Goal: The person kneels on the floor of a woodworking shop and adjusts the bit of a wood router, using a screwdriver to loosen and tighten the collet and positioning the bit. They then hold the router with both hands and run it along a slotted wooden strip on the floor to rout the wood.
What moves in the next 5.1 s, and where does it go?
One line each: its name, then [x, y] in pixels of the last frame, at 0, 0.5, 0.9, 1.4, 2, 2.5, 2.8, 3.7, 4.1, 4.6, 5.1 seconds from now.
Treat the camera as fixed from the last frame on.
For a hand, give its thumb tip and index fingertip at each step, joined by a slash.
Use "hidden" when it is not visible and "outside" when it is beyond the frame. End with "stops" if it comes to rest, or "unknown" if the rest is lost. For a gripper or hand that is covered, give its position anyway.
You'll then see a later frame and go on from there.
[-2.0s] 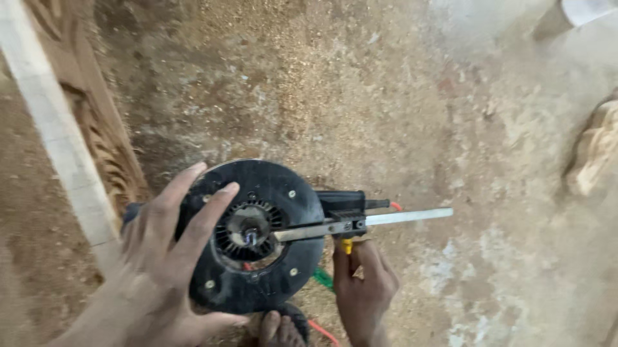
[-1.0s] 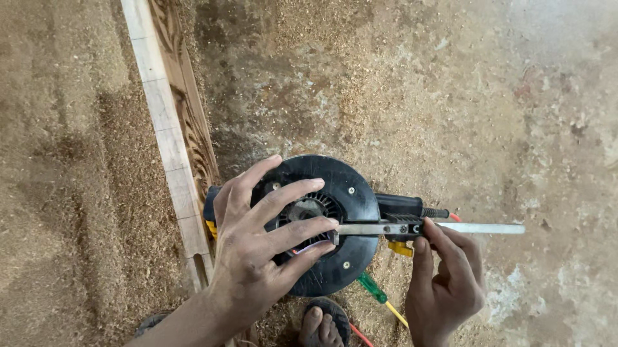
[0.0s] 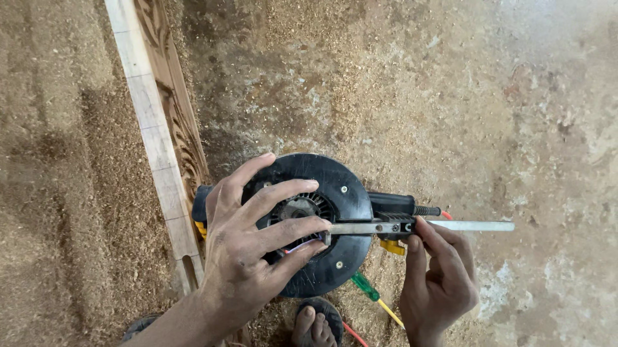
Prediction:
left hand: [321, 246]/[323, 228] [320, 248]/[323, 228] [320, 249]/[324, 227] [321, 251]/[323, 230] [322, 250]/[324, 229] [323, 251]/[326, 230] [322, 248]/[324, 229] [323, 249]/[323, 229] [321, 251]/[322, 229] [259, 193]/[264, 150] [226, 200]/[219, 215]
right hand: [414, 235]/[426, 217] [416, 236]/[424, 218] [415, 238]/[425, 219] [416, 237]/[427, 220] [416, 237]/[428, 223] [417, 236]/[427, 222] [415, 234]/[427, 221] [415, 235]/[423, 224] [417, 233]/[424, 224] [466, 219]/[462, 206] [376, 220]/[366, 213]

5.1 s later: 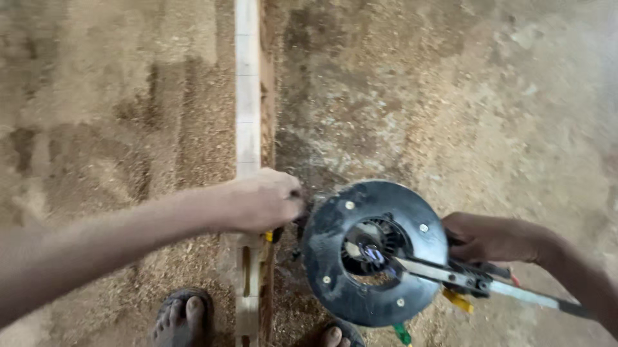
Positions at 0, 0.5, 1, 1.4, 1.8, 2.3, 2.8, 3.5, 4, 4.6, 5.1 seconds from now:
yellow and black wood router: [372, 251] [381, 252] [267, 93] [225, 112] [242, 127] [246, 135] [246, 146] [232, 143] [252, 139] stops
left hand: [297, 205]/[285, 216] [294, 209]/[296, 213] [143, 98]/[152, 88] [118, 109]/[39, 85] [131, 126]/[126, 99] [140, 128]/[125, 109] [136, 127]/[125, 110] [131, 124]/[122, 108] [150, 127]/[136, 110] stops
right hand: [433, 262]/[421, 251] [434, 267]/[416, 226] [375, 148]/[389, 134] [357, 130]/[363, 111] [372, 137]/[366, 113] [358, 162]/[348, 126] [349, 168]/[339, 130] [341, 158]/[327, 125] [359, 160]/[346, 126] [358, 167]/[339, 130] [357, 160]/[343, 125]

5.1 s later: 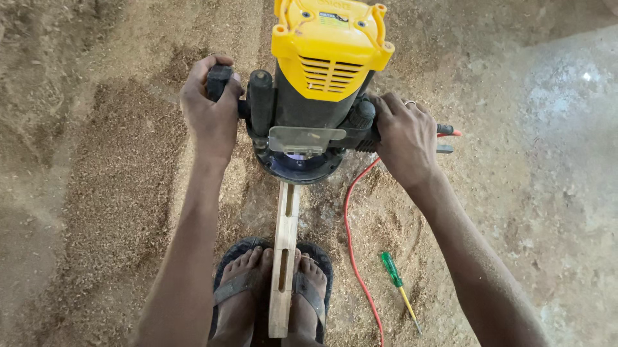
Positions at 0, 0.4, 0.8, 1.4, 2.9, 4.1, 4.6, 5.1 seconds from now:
right hand: [378, 125]/[374, 97] [379, 127]/[373, 97] [377, 129]/[370, 96] [372, 132]/[370, 96] [367, 171]/[389, 139] [365, 167]/[383, 136] [374, 138]/[363, 134] [385, 123]/[367, 104]

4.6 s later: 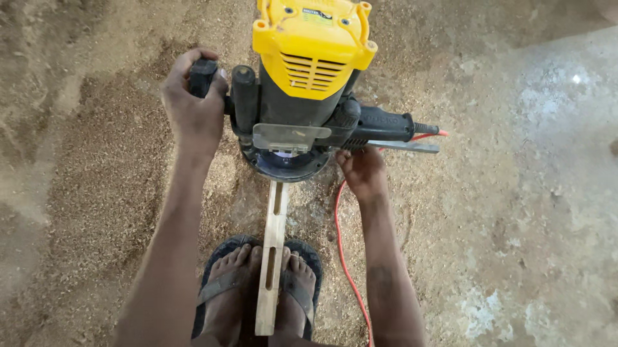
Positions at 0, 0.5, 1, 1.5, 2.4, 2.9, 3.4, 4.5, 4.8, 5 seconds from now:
yellow and black wood router: [301, 93] [297, 99] [298, 100] [305, 100] [312, 96] [316, 96] [322, 94] [334, 98] [328, 100] [338, 103]
left hand: [222, 77]/[216, 59] [221, 79]/[214, 60] [220, 77]/[214, 63] [219, 81]/[216, 64] [221, 80]/[213, 65] [221, 81]/[213, 65] [219, 84]/[210, 70] [220, 87]/[208, 92] [215, 88]/[206, 89] [216, 87]/[210, 99]
right hand: [366, 137]/[354, 132] [376, 122]/[359, 102] [361, 114]/[345, 102] [365, 112]/[351, 106] [369, 128]/[354, 104] [363, 125]/[343, 107] [359, 127]/[339, 109] [370, 128]/[352, 120] [382, 125]/[363, 117] [389, 127]/[370, 119]

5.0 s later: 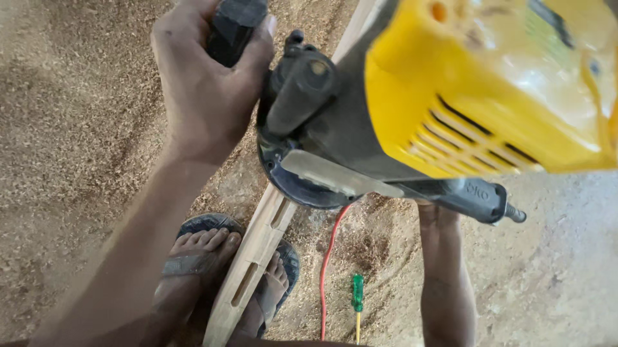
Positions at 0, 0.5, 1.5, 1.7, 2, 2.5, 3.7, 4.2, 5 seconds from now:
yellow and black wood router: [415, 111] [418, 140] [392, 116] [369, 122] [334, 133] [271, 148] [334, 116] [378, 90] [366, 94]
left hand: [266, 28]/[250, 42] [269, 43]/[254, 38] [275, 27]/outside [266, 32]/[258, 2] [258, 29]/outside [254, 36]/outside [251, 44]/[237, 49] [290, 6]/[279, 13] [288, 6]/[264, 22]
right hand: [451, 157]/[432, 135] [463, 169]/[443, 147] [459, 139]/[444, 112] [450, 152]/[436, 128] [428, 177]/[414, 156] [404, 165]/[375, 172] [419, 225]/[471, 160] [428, 168]/[439, 125] [428, 224]/[412, 199]

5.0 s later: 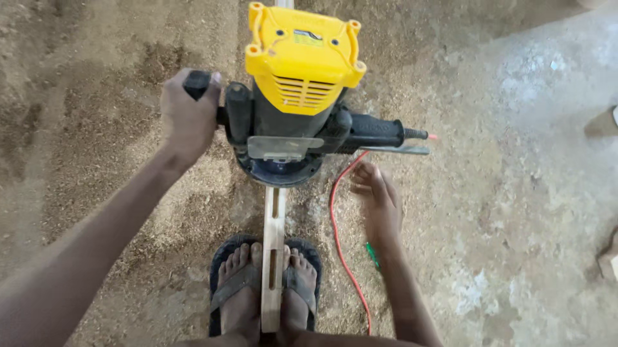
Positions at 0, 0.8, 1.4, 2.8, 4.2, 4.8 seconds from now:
yellow and black wood router: [293, 104] [305, 123] [369, 180] [394, 155] stops
left hand: [220, 75]/[211, 90] [232, 92]/[223, 92] [355, 98]/[321, 131] [369, 108]/[360, 131] [368, 106]/[357, 130] [396, 86]/[386, 81]
right hand: [377, 168]/[362, 159] [360, 168]/[359, 147] [420, 210]/[413, 201] [448, 200]/[429, 213] [441, 198]/[420, 205] [445, 198]/[423, 208]

